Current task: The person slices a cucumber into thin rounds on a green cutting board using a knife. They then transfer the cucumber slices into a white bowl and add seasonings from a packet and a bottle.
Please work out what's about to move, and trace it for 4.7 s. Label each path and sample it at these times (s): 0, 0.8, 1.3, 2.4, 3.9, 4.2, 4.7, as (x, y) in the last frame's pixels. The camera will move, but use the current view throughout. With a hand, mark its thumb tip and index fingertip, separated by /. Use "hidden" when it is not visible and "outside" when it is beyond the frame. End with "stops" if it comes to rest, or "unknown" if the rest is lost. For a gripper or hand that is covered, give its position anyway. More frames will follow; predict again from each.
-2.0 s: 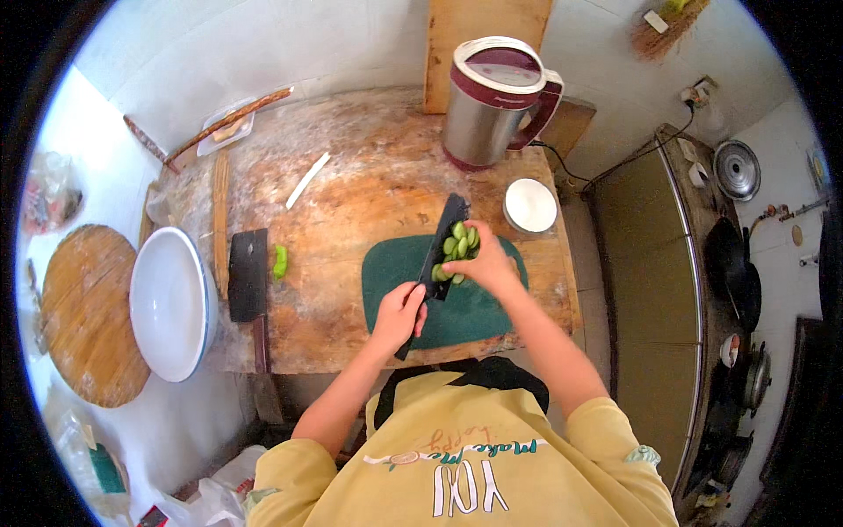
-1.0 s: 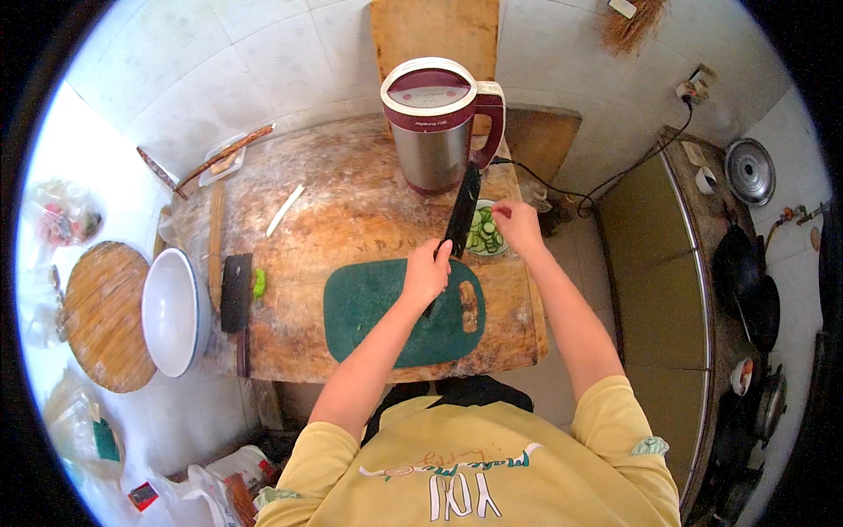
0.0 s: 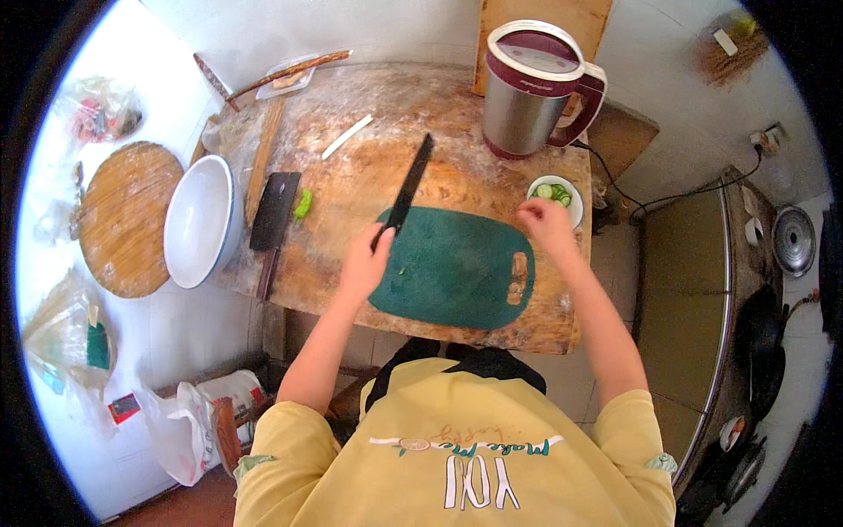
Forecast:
black kitchen knife: (407, 188) (348, 234) (363, 232) (369, 238) (418, 147) hidden hidden
cucumber slices: (552, 196) (552, 196) (552, 196) (552, 196) (585, 368) (584, 379) (595, 385)
small white bowl: (555, 203) (555, 203) (555, 203) (551, 205) (580, 368) (578, 376) (589, 386)
left hand: (391, 234)/(388, 239) (357, 279)/(347, 261) (366, 281)/(356, 260) (362, 286)/(354, 269) (569, 316)/(573, 316) (578, 344)/(570, 345) (630, 321)/(620, 323)
right hand: (517, 217)/(518, 213) (420, 267)/(420, 263) (560, 207)/(563, 200) (558, 224)/(561, 213) (570, 391)/(560, 394) (560, 398)/(550, 401) (557, 402)/(552, 400)

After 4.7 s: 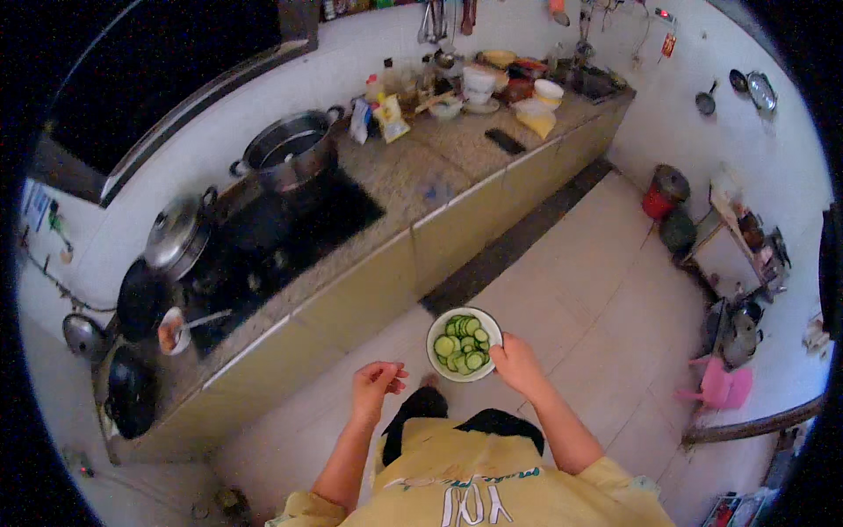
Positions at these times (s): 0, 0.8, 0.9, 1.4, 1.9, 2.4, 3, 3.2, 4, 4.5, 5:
blue and white seasoning packet: (361, 120) (361, 120) (361, 120) (361, 120) (361, 120) (331, 223) (341, 296) (382, 299) (404, 323) (403, 323) (407, 318)
left hand: (393, 366)/(401, 368) (388, 438)/(382, 439) (382, 445)/(380, 446) (380, 375)/(381, 375) (368, 399)/(370, 399) (367, 431)/(369, 431) (354, 347)/(371, 319) (381, 352)/(375, 328) (397, 363)/(382, 345) (394, 364)/(381, 347) (395, 352)/(382, 336)
right hand: (496, 347)/(495, 348) (480, 355)/(484, 353) (484, 352)/(485, 351) (489, 345)/(496, 340) (430, 263)/(435, 257) (340, 206)/(346, 199) (365, 279)/(361, 270) (433, 287)/(427, 278) (533, 310)/(529, 310) (540, 316)/(536, 316) (545, 317)/(542, 317)

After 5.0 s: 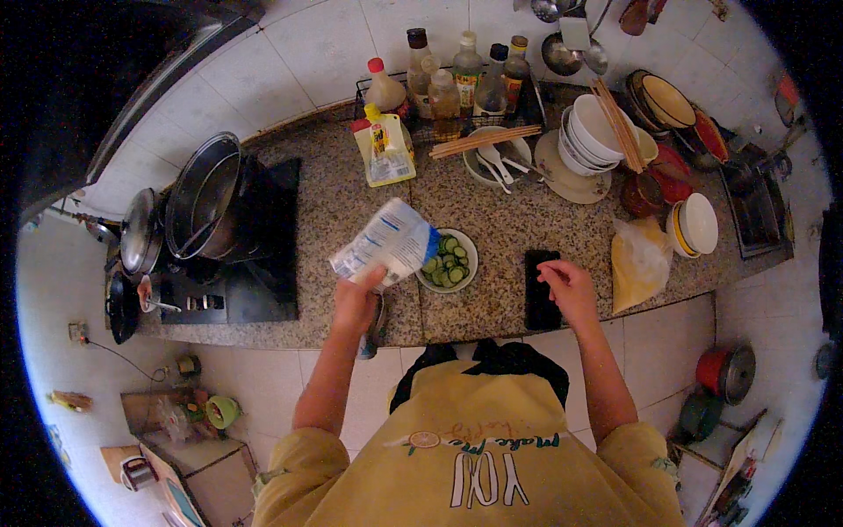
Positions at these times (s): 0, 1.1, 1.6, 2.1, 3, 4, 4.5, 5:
blue and white seasoning packet: (386, 245) (379, 248) (388, 230) (382, 238) (385, 232) (386, 232) (331, 226) (325, 145)
left hand: (382, 271)/(375, 253) (373, 272)/(366, 253) (387, 258)/(379, 240) (380, 264)/(373, 248) (382, 255)/(377, 238) (384, 257)/(378, 240) (311, 241)/(351, 232) (311, 154)/(335, 153)
right hand: (543, 270)/(541, 268) (543, 271)/(539, 269) (547, 274)/(544, 273) (546, 273)/(543, 272) (550, 275)/(546, 275) (547, 277)/(544, 276) (545, 280)/(542, 278) (547, 291)/(545, 289)

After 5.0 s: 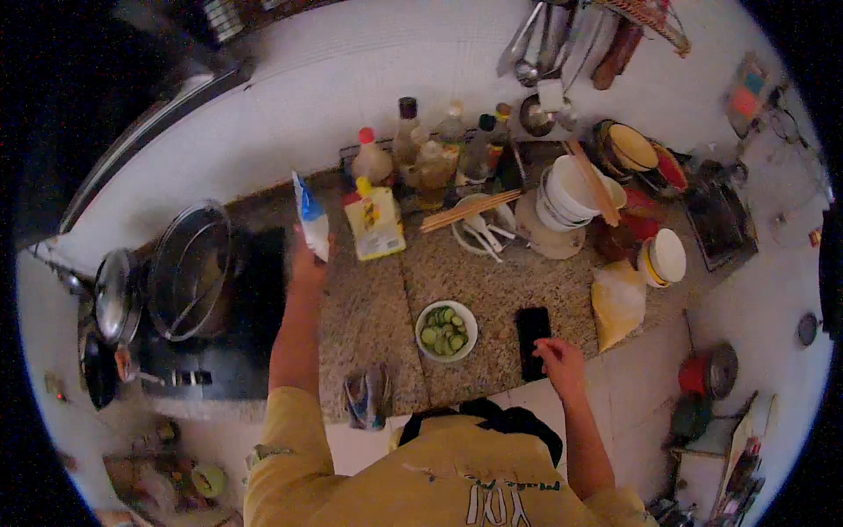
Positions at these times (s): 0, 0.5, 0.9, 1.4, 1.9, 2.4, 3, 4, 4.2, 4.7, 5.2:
blue and white seasoning packet: (311, 217) (335, 205) stops
dark sauce bottle with yellow neck: (498, 137) (498, 137) (498, 137) (488, 145) (540, 110) (502, 385) (421, 384) (396, 381) (397, 380) (394, 376) (449, 357)
left hand: (294, 226)/(317, 224) (326, 204)/(323, 203) (320, 237)/(306, 222) (340, 420)/(332, 412) (415, 367)/(401, 348) (514, 417)/(502, 353) (438, 414)/(401, 381) (407, 406)/(379, 375) (406, 408)/(379, 375) (418, 403)/(382, 377) (474, 388)/(459, 342)
right hand: (540, 345)/(537, 344) (546, 356)/(545, 355) (538, 264)/(538, 265) (480, 116)/(499, 113) (534, 84)/(540, 68) (518, 355)/(510, 329) (462, 278)/(451, 317) (521, 287)/(509, 313) (520, 288)/(508, 314) (511, 298)/(500, 314) (461, 329)/(435, 274)

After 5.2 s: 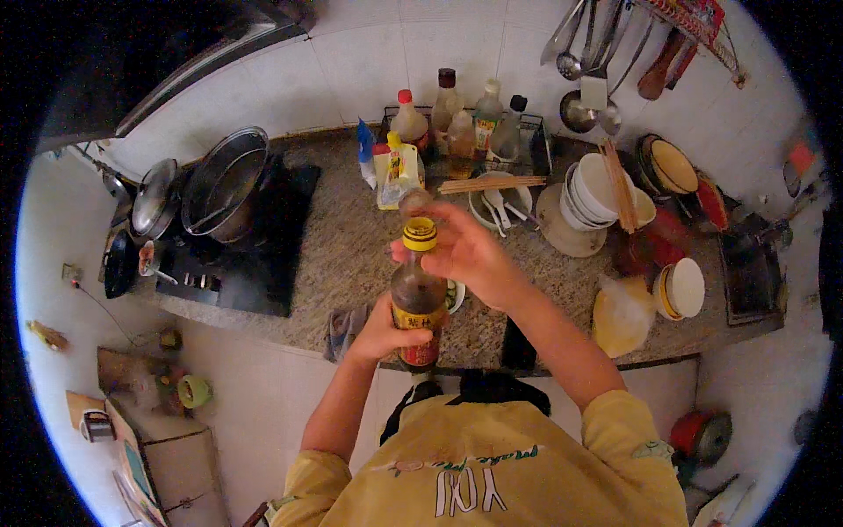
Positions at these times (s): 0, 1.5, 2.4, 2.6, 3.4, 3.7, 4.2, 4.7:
dark sauce bottle with yellow neck: (419, 300) (534, 122) stops
olive cabinet door: hidden hidden hidden hidden (415, 402) (434, 406) (446, 414) (434, 409)
left hand: (431, 336)/(435, 292) (336, 380)/(330, 368) (370, 386)/(371, 380) (371, 383)/(372, 377) (355, 378)/(356, 374) (422, 364)/(420, 362) (444, 365)/(441, 363) (434, 370)/(432, 367)
right hand: (425, 265)/(415, 209) (537, 89)/(552, 80) (502, 263)/(503, 269) (445, 404)/(440, 400) (459, 380)/(462, 386) (461, 392)/(466, 395) stops

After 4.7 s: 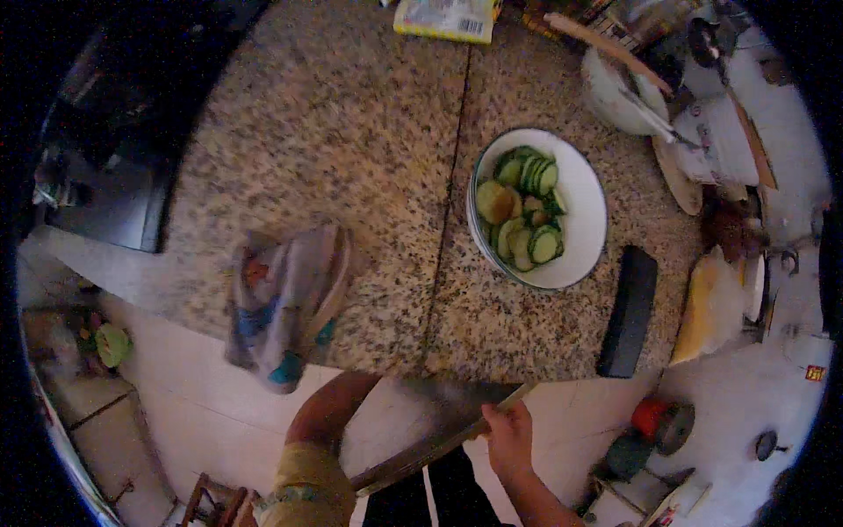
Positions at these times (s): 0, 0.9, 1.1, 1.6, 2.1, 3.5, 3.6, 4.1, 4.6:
large clear bottle of dark liquid: hidden hidden hidden hidden hidden (238, 157) (222, 171) (173, 218) (182, 218)
small white bottle cap: hidden hidden hidden hidden hidden hidden hidden (723, 310) (711, 326)

